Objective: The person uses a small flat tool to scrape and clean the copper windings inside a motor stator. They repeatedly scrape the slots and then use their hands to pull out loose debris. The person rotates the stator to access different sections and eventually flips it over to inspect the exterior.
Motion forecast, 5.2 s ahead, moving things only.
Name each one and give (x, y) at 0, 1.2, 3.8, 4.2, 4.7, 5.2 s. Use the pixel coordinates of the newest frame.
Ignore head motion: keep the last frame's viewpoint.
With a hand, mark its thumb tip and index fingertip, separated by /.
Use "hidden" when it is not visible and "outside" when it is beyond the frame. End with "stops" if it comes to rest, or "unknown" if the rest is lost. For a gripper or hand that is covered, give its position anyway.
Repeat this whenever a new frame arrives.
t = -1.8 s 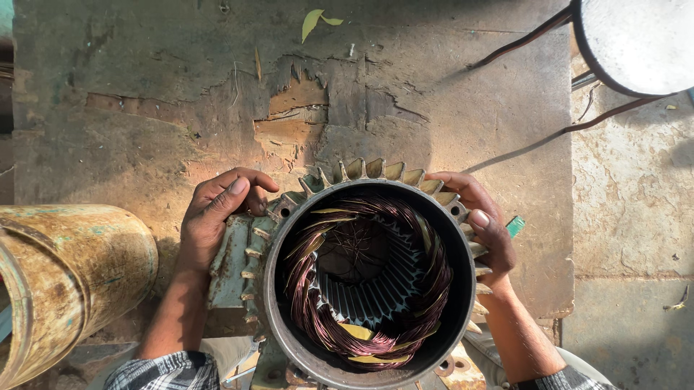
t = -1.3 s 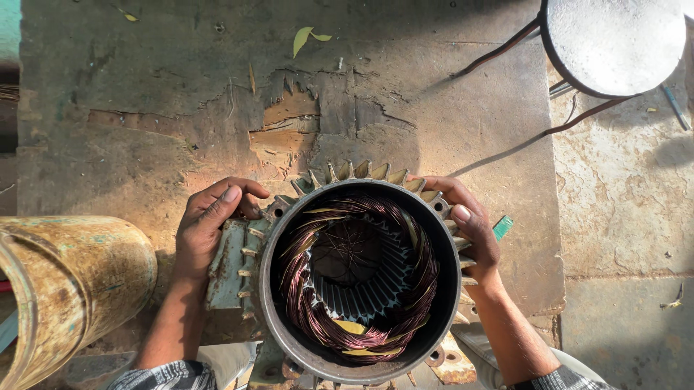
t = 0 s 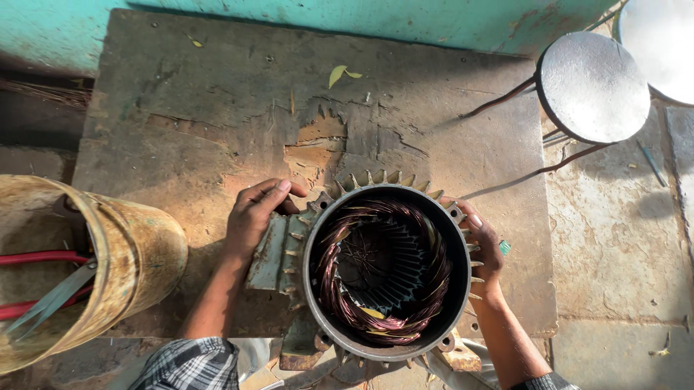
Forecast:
finned motor stator with copper windings: (384, 271) (383, 268) (359, 225) (354, 231) (359, 232) (353, 238)
left hand: (285, 183)/(303, 194) (285, 186)/(302, 196) (278, 169)/(279, 179) (251, 173)/(257, 176) (273, 194)/(277, 184) (257, 167)/(271, 165)
right hand: (477, 222)/(448, 204) (476, 220)/(442, 202) (474, 229)/(435, 211) (488, 247)/(472, 204) (442, 244)/(448, 208) (435, 255)/(440, 215)

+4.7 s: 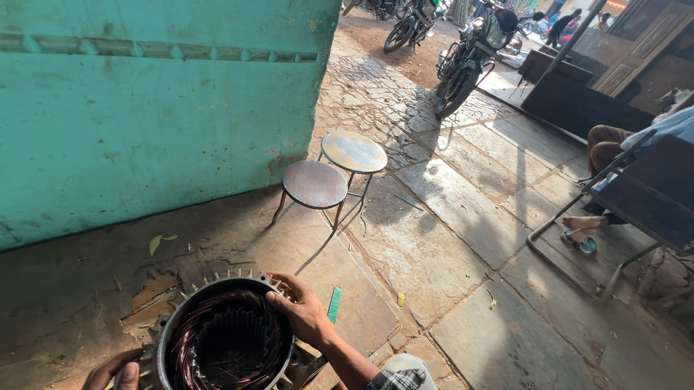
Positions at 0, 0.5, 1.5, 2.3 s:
finned motor stator with copper windings: (226, 339) (223, 346) (255, 349) (259, 356)
left hand: (134, 366)/(136, 358) (106, 351)/(124, 344) outside (150, 375)/(168, 373)
right hand: (268, 295)/(268, 275) (266, 303)/(267, 283) (287, 272)/(265, 277) (299, 285)/(283, 286)

